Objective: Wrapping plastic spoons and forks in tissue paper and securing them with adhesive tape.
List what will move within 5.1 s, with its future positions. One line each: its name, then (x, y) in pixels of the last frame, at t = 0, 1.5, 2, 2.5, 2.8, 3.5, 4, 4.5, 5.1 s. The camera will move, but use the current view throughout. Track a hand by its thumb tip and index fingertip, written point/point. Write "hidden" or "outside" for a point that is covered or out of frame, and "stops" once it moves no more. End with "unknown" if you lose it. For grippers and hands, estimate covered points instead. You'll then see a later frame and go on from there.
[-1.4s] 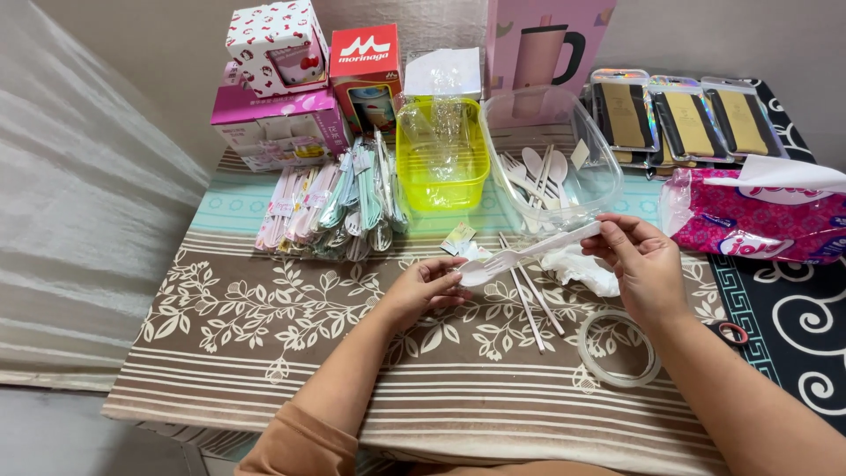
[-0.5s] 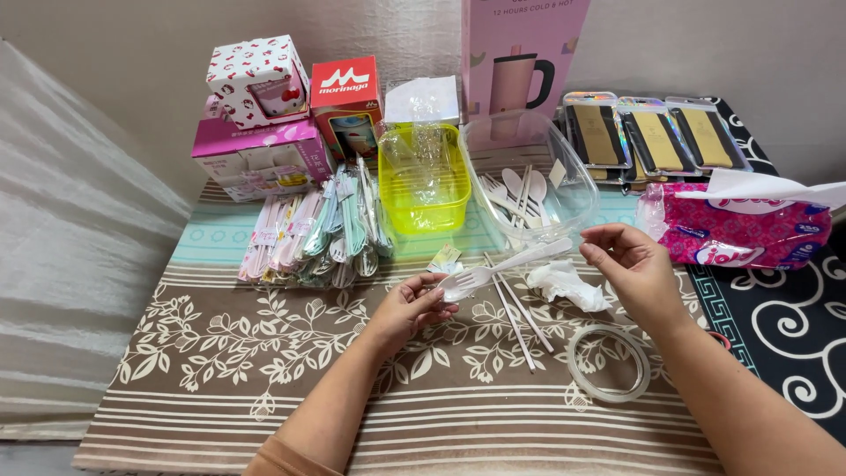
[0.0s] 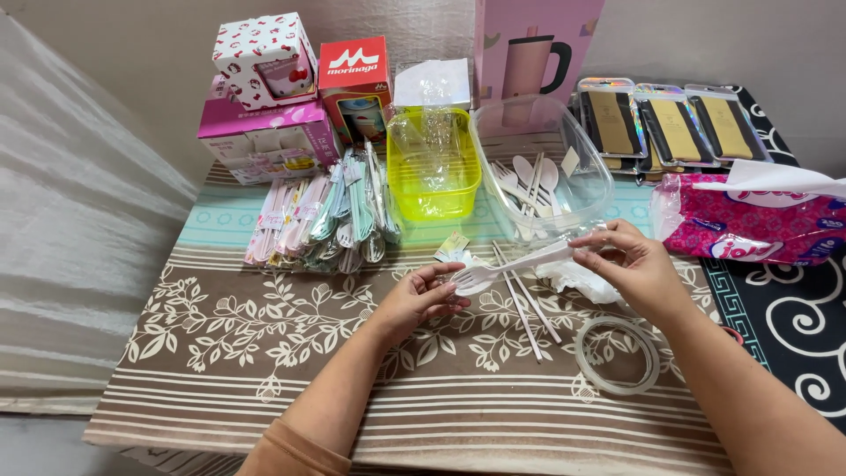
plastic spoon and fork in clear sleeve: (513, 264) (448, 305) (477, 301) stops
crumpled white tissue: (576, 279) (523, 291) (541, 239) (529, 232) (524, 242) (602, 192) (628, 176) (564, 221) (561, 226)
pale pink chopstick: (533, 299) (533, 299) (526, 198) (475, 148) (558, 176) (639, 170) (593, 165) (629, 180) (615, 177)
left hand: (456, 285)/(462, 265) (410, 296)/(406, 283) (517, 208)/(513, 190) (447, 144)/(453, 150) (538, 193)/(531, 182) (527, 247)/(532, 212) (496, 251)/(504, 243) (515, 258)/(525, 250) (522, 270)/(537, 222)
right hand: (576, 260)/(574, 242) (539, 308)/(544, 295) (538, 248)/(524, 246) (533, 242)/(529, 258) (513, 252)/(518, 261) (589, 196)/(582, 201) (625, 184)/(626, 159) (566, 229)/(566, 219) (561, 228)/(554, 244)

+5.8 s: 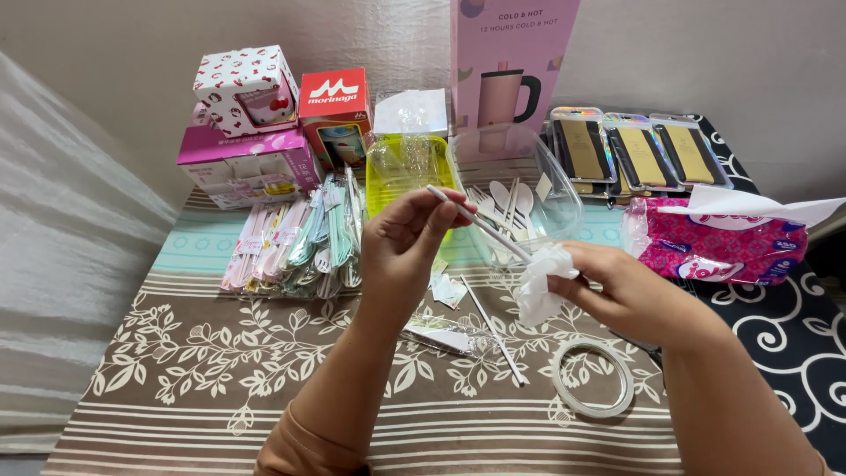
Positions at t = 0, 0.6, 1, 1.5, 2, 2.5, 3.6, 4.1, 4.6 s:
plastic spoon and fork in clear sleeve: (434, 336) (434, 336) (434, 336) (445, 330) (433, 296) (445, 302) (439, 299) (437, 301) (444, 307)
crumpled white tissue: (542, 283) (562, 291) (543, 307) stops
pale pink chopstick: (500, 238) (437, 244) (456, 288) (511, 260) (575, 231) (544, 244) (581, 226) (587, 222) (589, 232)
left hand: (453, 206)/(463, 197) (393, 223)/(394, 214) (414, 267)/(416, 266) (448, 329)/(448, 293) (442, 310)/(430, 299) (458, 321)/(453, 293) (458, 317)/(451, 291) (455, 315)/(449, 290) (459, 319)/(453, 296)
right hand: (549, 277)/(551, 288) (565, 300)/(560, 255) (529, 289)/(524, 281) (557, 257)/(552, 248) (626, 206)/(628, 205) (598, 211)/(594, 214) (655, 206)/(649, 207) (658, 193)/(654, 200) (658, 190)/(652, 198)

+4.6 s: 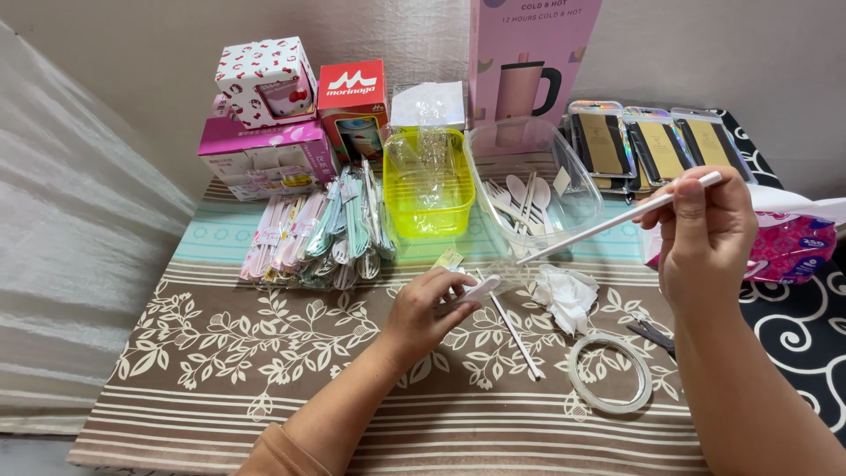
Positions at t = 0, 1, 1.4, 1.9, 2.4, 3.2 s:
plastic spoon and fork in clear sleeve: (473, 292) (459, 319) (446, 318) (441, 297) (390, 310) (390, 310)
crumpled white tissue: (566, 296) (566, 296) (566, 296) (520, 329) (536, 334) (503, 343)
pale pink chopstick: (619, 221) (484, 291) (458, 304) (447, 291) (396, 306) hidden
pale pink chopstick: (513, 331) (513, 331) (513, 331) (513, 331) (498, 298) (434, 258)
left hand: (478, 308)/(472, 286) (470, 298)/(480, 288) (460, 290)/(474, 286) (429, 296)/(440, 293) (487, 297)/(486, 280) (434, 261)/(443, 262)
right hand: (687, 181)/(680, 189) (525, 243)/(535, 238) (517, 256)/(505, 264) (524, 321)/(528, 313) (512, 320)/(514, 307) (484, 331)/(479, 318)

